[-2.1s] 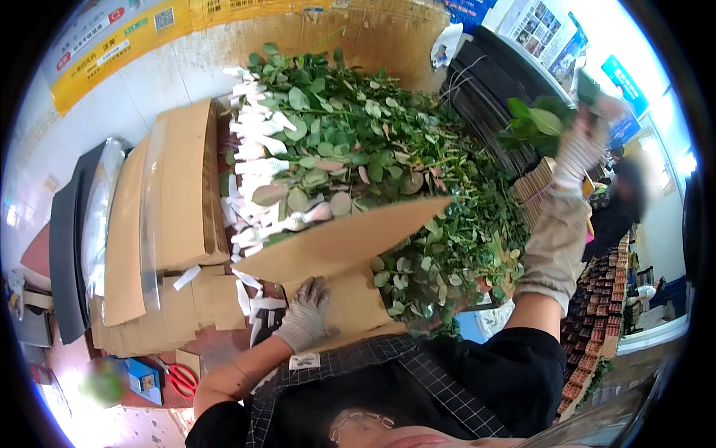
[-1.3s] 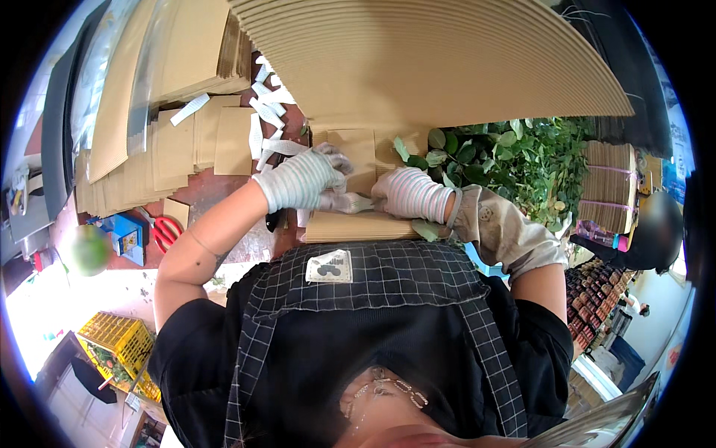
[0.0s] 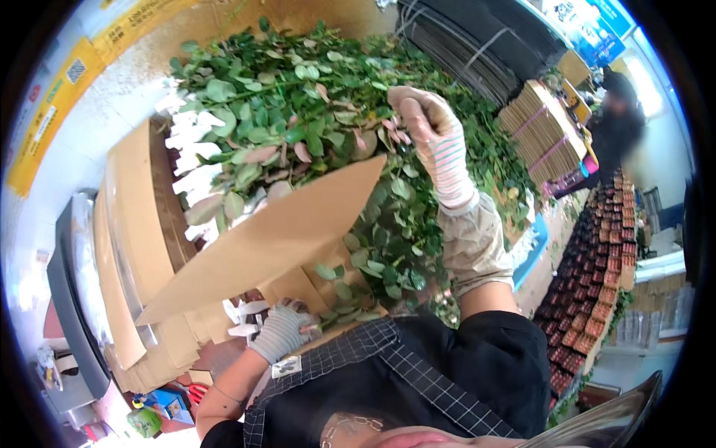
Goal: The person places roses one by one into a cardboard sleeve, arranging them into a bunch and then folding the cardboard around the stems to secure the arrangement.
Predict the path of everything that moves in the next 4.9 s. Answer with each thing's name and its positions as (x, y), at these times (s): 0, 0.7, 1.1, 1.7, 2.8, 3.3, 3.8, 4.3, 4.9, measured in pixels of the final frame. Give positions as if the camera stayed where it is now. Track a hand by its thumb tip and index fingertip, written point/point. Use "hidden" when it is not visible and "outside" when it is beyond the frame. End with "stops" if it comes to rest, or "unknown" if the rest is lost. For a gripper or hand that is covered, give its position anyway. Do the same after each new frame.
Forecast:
peach rose with leafy stem: hidden (241, 83) (239, 89) (265, 126) (273, 105) (494, 0) (368, 227) (361, 270) (320, 282)
white mesh bud sleeve: hidden hidden (193, 108) hidden (224, 128) (240, 179) (273, 260) (327, 311) (288, 274)
left hand: (312, 335)/(311, 323) (316, 330)/(318, 320) (321, 335)/(322, 324) (322, 328)/(323, 319) (317, 329)/(318, 317) (314, 318)/(318, 292) (251, 288)/(263, 219) (328, 274)/(349, 272) (235, 320)/(273, 232)
right hand: (399, 111)/(391, 103) (254, 86)/(246, 74) (271, 77)/(265, 75) (294, 103)/(278, 92) (297, 95)/(297, 87) outside (395, 194)/(361, 185) (390, 212)/(368, 200) (345, 259)/(312, 244)

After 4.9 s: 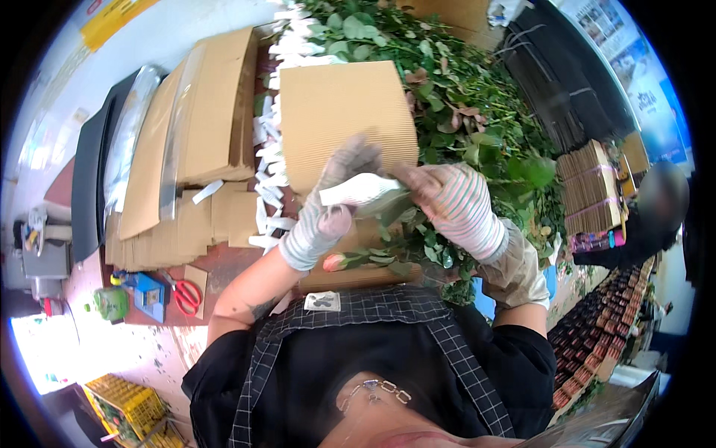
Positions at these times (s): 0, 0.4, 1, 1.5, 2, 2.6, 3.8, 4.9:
peach rose with leafy stem: (408, 188) (423, 181) (377, 247) (392, 248) (383, 248) stops
leafy rose with white mesh cap: hidden hidden hidden hidden (455, 139) (471, 109) (446, 90) (414, 77)
white mesh bud sleeve: (358, 190) (237, 182) (246, 192) hidden hidden hidden hidden hidden
left hand: (318, 188)/(372, 143) (203, 181)/(222, 159) (346, 267)/(345, 238) (341, 275)/(341, 248) (336, 272)/(338, 246) (338, 266)/(339, 244) stops
right hand: (415, 196)/(400, 167) (436, 190)/(414, 170) (373, 254)/(359, 248) (422, 257)/(419, 253) (475, 141)/(466, 132) (492, 116)/(489, 99) (448, 105)/(448, 88) (360, 105)/(357, 93)

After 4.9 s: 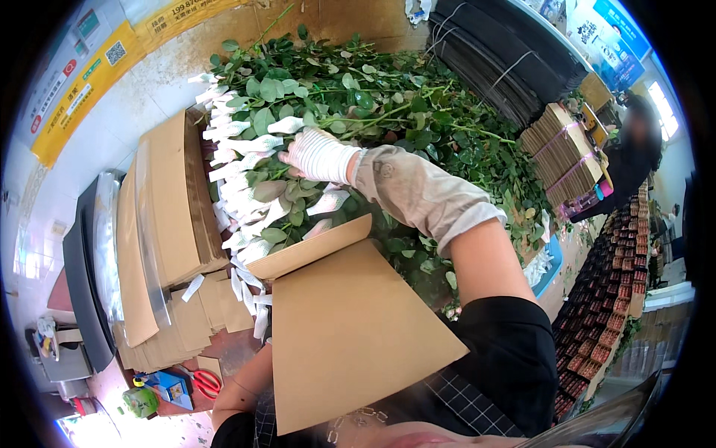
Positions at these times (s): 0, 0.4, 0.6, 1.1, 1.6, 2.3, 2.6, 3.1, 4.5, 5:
peach rose with leafy stem: (285, 162) (399, 2) (401, 11) (335, 107) (391, 266) (377, 267) (445, 192) (344, 287) (351, 290) (337, 289)
peach rose with leafy stem: (289, 146) outside outside (331, 90) (367, 243) (364, 255) (353, 260) (353, 260) (353, 260) (442, 179)
white mesh bud sleeve: hidden hidden hidden (291, 112) (350, 287) (349, 280) (338, 286) (322, 297) hidden hidden
white mesh bud sleeve: hidden hidden hidden (291, 91) (333, 256) (341, 268) (338, 269) (338, 269) (338, 269) (410, 177)
left hand: (331, 322)/(329, 305) (335, 320)/(333, 304) (333, 318)/(331, 304) (336, 315)/(336, 299) (331, 309)/(325, 302) (334, 319)/(334, 303) (331, 320)/(334, 304) (313, 304)/(306, 291) (337, 314)/(325, 288) (335, 317)/(322, 294)
right hand: (297, 167)/(291, 155) (402, 9)/outside (411, 27)/outside (355, 105)/(355, 93) (411, 249)/(394, 228) (379, 267)/(375, 260) (441, 222)/(429, 205) (347, 288)/(331, 282) (350, 291)/(336, 281) (448, 197)/(442, 189)

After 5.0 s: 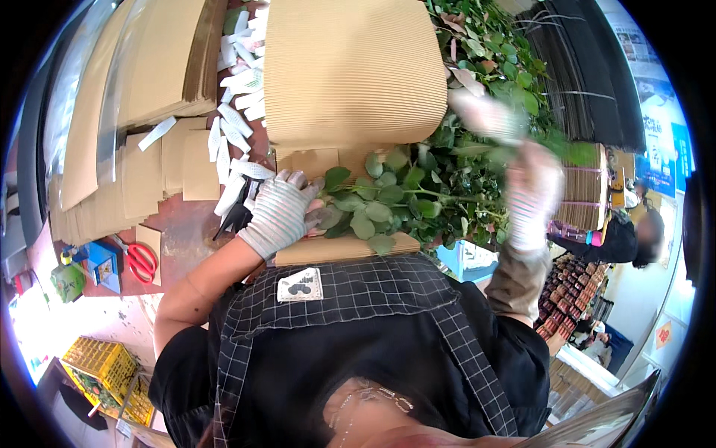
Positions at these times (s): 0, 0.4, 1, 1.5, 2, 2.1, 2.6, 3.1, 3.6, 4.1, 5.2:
peach rose with leafy stem: (526, 140) (403, 186) (415, 167) (343, 165) (344, 165) (346, 165) (432, 223) (448, 229) (422, 248) (415, 228) (388, 170)
white mesh bud sleeve: (483, 114) (333, 191) hidden hidden hidden hidden hidden hidden hidden hidden hidden
left hand: (323, 216)/(317, 183) (322, 235)/(370, 107) (321, 191)/(316, 180) (289, 194)/(278, 168) (284, 191)/(271, 160) (285, 188)/(272, 162) (409, 228)/(415, 164) (422, 258)/(411, 186) (385, 250)/(358, 204) (364, 219)/(360, 192) (290, 209)/(286, 182)
right hand: (513, 157)/(511, 147) (416, 178)/(385, 156) (433, 172)/(411, 147) (358, 173)/(324, 153) (352, 177)/(334, 160) (346, 176)/(336, 162) (420, 196)/(418, 182) (443, 198)/(438, 186) (422, 206)/(410, 176) (410, 197)/(396, 168) (399, 171)/(374, 144)

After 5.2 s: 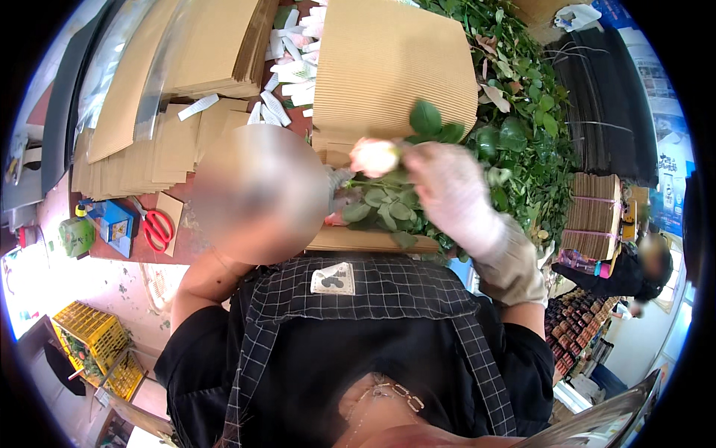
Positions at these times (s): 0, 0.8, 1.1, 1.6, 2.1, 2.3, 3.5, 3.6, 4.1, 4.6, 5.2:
peach rose with leafy stem: (414, 155) (368, 164) hidden hidden hidden hidden (416, 165) stops
leafy rose with white mesh cap: hidden hidden hidden (519, 60) (491, 28) outside stops
peach rose with leafy stem: hidden hidden hidden (525, 55) (487, 13) (507, 35) (480, 61) (487, 114) (490, 138) (523, 144) (404, 164)
white mesh bud sleeve: hidden hidden hidden (473, 45) outside (421, 5) (389, 20) (376, 82) (432, 123) (244, 105) (244, 105)
left hand: (315, 197)/(314, 170) (318, 190)/(319, 174) (341, 212)/(347, 181) (335, 215)/(339, 185) (333, 210)/(335, 181) (338, 214)/(339, 183) (418, 60)/(386, 12) (429, 80)/(425, 46) (458, 110)/(475, 112) (200, 99)/(171, 87) (347, 203)/(349, 183)
right hand: (422, 170)/(401, 142) (369, 177)/(354, 158) (381, 184)/(368, 171) (526, 71)/(528, 42) (486, 26)/(492, 2) (524, 58)/(521, 49) (512, 102)/(514, 81) (502, 145)/(506, 130) (447, 139)/(447, 105) (517, 137)/(510, 117) (406, 169)/(394, 149)

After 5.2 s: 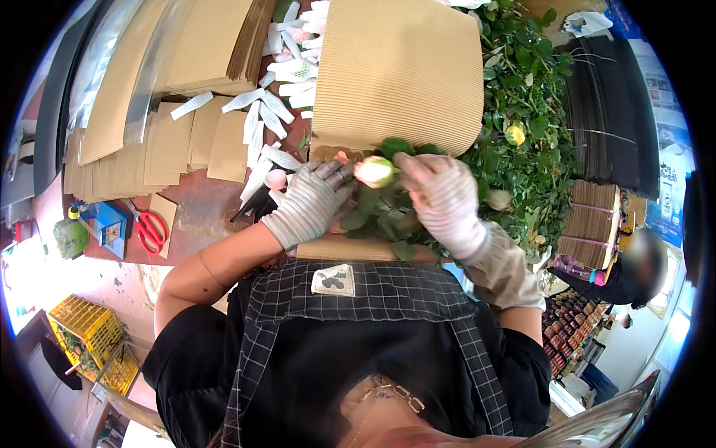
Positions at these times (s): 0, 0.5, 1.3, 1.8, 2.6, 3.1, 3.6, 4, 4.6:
corrugated cardboard wrapping sheet: (397, 90) (397, 90) (397, 90) (397, 90) (397, 90) (397, 90) (401, 79) (409, 223) (402, 101)
peach rose with leafy stem: (409, 202) (409, 202) (409, 202) (409, 202) (353, 193) (354, 194) (371, 189) stops
peach rose with leafy stem: (412, 177) (371, 160) (366, 157) (363, 160) (377, 159) stops
left hand: (348, 207)/(350, 186) (344, 210)/(347, 188) (314, 184)/(320, 167) (327, 189)/(336, 174) (332, 200)/(338, 191) (303, 181)/(302, 168) (352, 47)/(358, 45) (345, 203)/(361, 178) (297, 192)/(286, 177)
right hand: (412, 179)/(401, 157) (368, 170)/(355, 153) (363, 175)/(368, 165) (357, 166)/(361, 157) (364, 221)/(375, 216) (354, 218)/(370, 214) (396, 218)/(386, 196) (605, 195)/(594, 156) (610, 221)/(613, 185)

